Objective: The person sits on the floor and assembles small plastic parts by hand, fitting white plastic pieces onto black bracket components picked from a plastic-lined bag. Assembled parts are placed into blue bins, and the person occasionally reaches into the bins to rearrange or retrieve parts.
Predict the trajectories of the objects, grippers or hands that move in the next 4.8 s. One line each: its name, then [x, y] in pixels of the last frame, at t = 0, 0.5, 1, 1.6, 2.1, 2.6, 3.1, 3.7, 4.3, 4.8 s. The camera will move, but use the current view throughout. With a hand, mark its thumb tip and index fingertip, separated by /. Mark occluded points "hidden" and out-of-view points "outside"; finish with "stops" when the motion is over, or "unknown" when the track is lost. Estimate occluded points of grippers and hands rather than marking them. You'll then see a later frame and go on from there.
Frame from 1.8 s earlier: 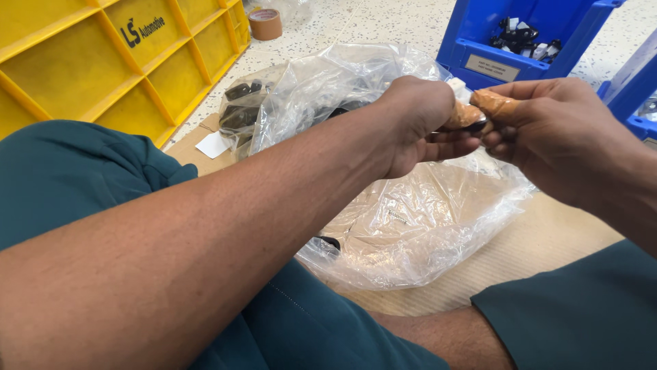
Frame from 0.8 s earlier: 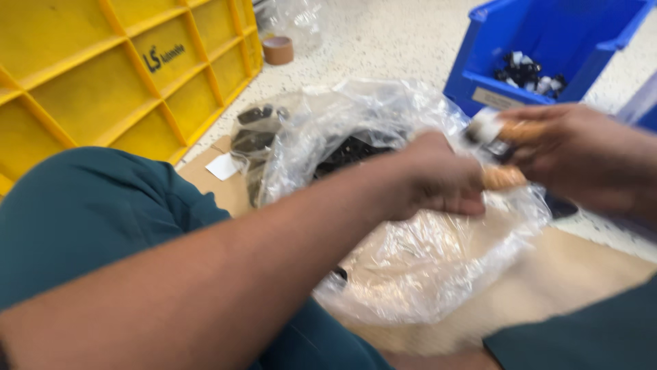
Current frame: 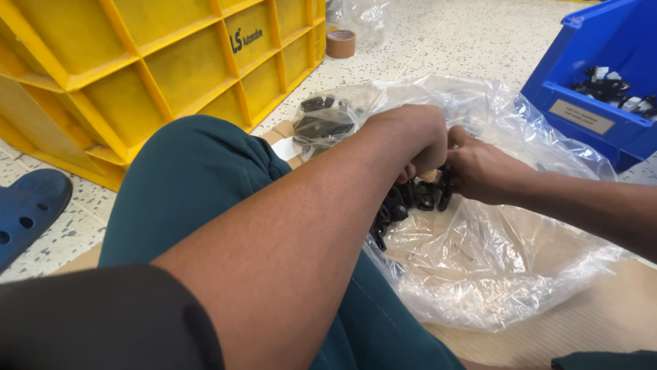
white plastic switch with metal tab: hidden [554, 164] [541, 181] [529, 170] [544, 157] [593, 145] [570, 155] [590, 143] [601, 140] [592, 132]
black bracket cover: hidden hidden hidden hidden [520, 187] [534, 154] [541, 162] [564, 129] [584, 149] [567, 156]
left hand: [409, 163]/[417, 168] [558, 182]/[541, 170] [542, 198]/[559, 177] [522, 198]/[500, 170] [520, 182]/[497, 171] [517, 157]/[515, 165] [537, 141]/[537, 154] [542, 148]/[553, 140] [547, 151]/[550, 150] [557, 150]/[567, 132]
right hand: [439, 184]/[430, 164] [564, 191]/[567, 168] [570, 176]/[539, 186] [550, 188]/[539, 173] [563, 170]/[544, 157] [598, 163]/[588, 147] [570, 178]/[570, 152] [604, 162]/[590, 143] [620, 163]/[599, 149] [611, 151]/[597, 134]

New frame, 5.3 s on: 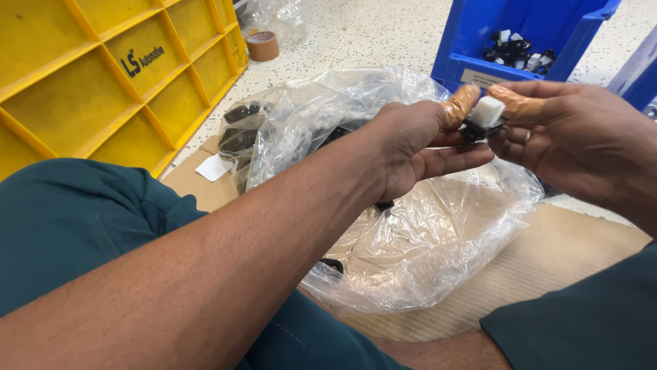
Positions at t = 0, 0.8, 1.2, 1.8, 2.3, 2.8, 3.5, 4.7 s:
white plastic switch with metal tab: [488, 111] [484, 106] [497, 97] [508, 101] [496, 123] [439, 106] [461, 89] [454, 98]
black bracket cover: [477, 131] [476, 127] [488, 119] [497, 122] [486, 141] [486, 133] [486, 120] hidden
left hand: [464, 105]/[467, 128] [466, 96]/[476, 111] [464, 85]/[478, 96] [494, 81]/[502, 96] [486, 106]/[485, 119] [445, 126]/[437, 112] [457, 115]/[468, 112] [467, 118]/[473, 107]
right hand: [511, 95]/[492, 95] [501, 90]/[476, 99] [508, 89]/[481, 83] [514, 50]/[475, 78] [486, 75]/[458, 100] [482, 106]/[459, 117] [494, 86]/[473, 92] [503, 105]/[480, 105]

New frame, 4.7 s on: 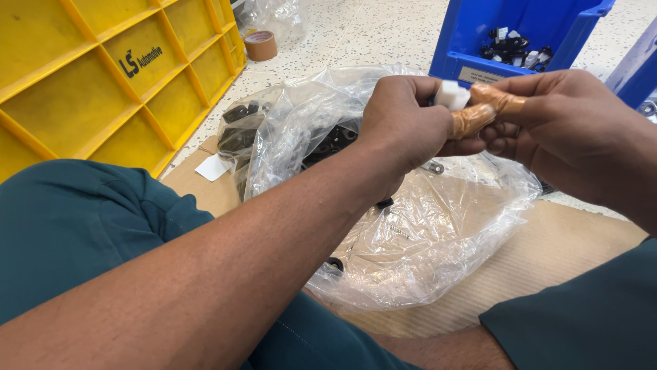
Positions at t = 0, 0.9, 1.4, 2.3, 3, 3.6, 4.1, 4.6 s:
white plastic switch with metal tab: [433, 166] [433, 166] [448, 154] [476, 128] [482, 109] [493, 90] [494, 86] [486, 75]
black bracket cover: [384, 202] [384, 202] [395, 169] [417, 106] [457, 101] [473, 79] [477, 102] [470, 110]
left hand: [464, 115]/[470, 105] [373, 113]/[381, 108] [380, 185]/[388, 174] [407, 101]/[424, 109] [440, 93]/[453, 117] [460, 105]/[461, 97] [452, 96]/[461, 107] [449, 101]/[466, 85]
right hand: [500, 102]/[477, 103] [483, 116]/[462, 107] [429, 172]/[425, 162] [495, 135]/[483, 135] [485, 135]/[479, 102] [517, 106]/[494, 91] [506, 97]/[493, 85] [504, 87]/[490, 81]

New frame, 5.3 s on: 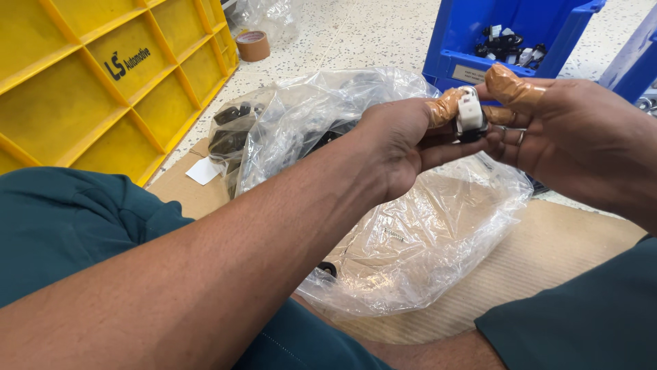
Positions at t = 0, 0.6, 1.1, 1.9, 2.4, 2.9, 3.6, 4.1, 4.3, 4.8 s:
white plastic switch with metal tab: [469, 109] [508, 101] [511, 111] [441, 82] [471, 90] [462, 76] [456, 90] hidden hidden hidden
black bracket cover: [471, 134] [495, 123] [501, 134] [470, 112] [492, 131] [443, 81] hidden hidden hidden hidden
left hand: [453, 98]/[472, 114] [486, 83]/[492, 95] [489, 96]/[492, 111] [457, 98]/[467, 106] [470, 111]/[481, 107] [456, 107]/[465, 75] [467, 113]/[459, 95] [400, 91]/[389, 99] [438, 110]/[432, 112] outside
right hand: [503, 75]/[473, 96] [508, 62]/[472, 77] [491, 64]/[466, 76] [478, 82]/[463, 98] [497, 87]/[476, 81] [520, 58]/[482, 75] [494, 71]/[467, 91] outside outside/[641, 14] outside

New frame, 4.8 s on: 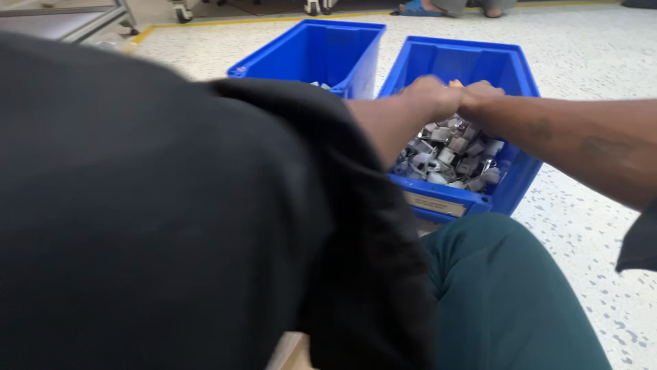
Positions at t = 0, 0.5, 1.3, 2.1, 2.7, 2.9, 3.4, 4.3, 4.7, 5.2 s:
handful of white plastic switches: [448, 125] [437, 106] [435, 106] [458, 80] [422, 80] [259, 200] [254, 250] [231, 288] stops
left hand: [464, 94]/[447, 94] [427, 99]/[409, 101] [427, 90]/[408, 92] [444, 52]/[429, 51] [397, 13]/[379, 31] [245, 139]/[234, 129] [241, 214]/[232, 198] [170, 242]/[173, 245] [163, 269]/[172, 251] [173, 260]/[175, 250]
right hand: [449, 88]/[449, 99] [439, 86]/[440, 99] [430, 86]/[425, 106] [456, 42]/[434, 61] outside/[388, 15] [270, 112]/[247, 130] [263, 191]/[257, 201] [275, 199]/[277, 196] [271, 238]/[264, 215] [314, 184]/[339, 172]

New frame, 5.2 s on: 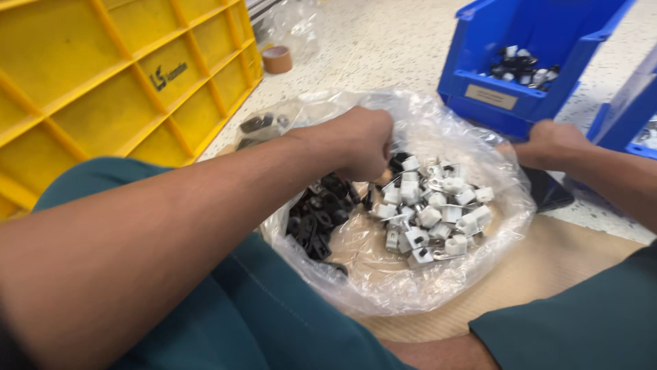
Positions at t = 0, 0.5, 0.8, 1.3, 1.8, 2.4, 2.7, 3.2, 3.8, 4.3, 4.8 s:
black bracket cover: hidden [375, 172] [379, 171] [384, 185] hidden hidden hidden hidden hidden hidden [396, 182]
left hand: [374, 174]/[373, 167] [394, 156]/[395, 155] [404, 156]/[404, 131] [410, 168]/[404, 164] [422, 174]/[425, 155] [413, 175]/[416, 162] [420, 176]/[421, 158] [418, 180]/[423, 157] [418, 190]/[417, 184] [389, 193]/[390, 193] [415, 201]/[390, 181]
right hand: [496, 152]/[528, 147] [496, 172]/[527, 171] [501, 169]/[530, 168] [498, 164]/[524, 165] [500, 159]/[523, 160] [503, 164]/[514, 141] [503, 170]/[517, 150] [500, 174]/[517, 156] [495, 182]/[513, 164] [511, 159]/[533, 152] [475, 168]/[499, 151]

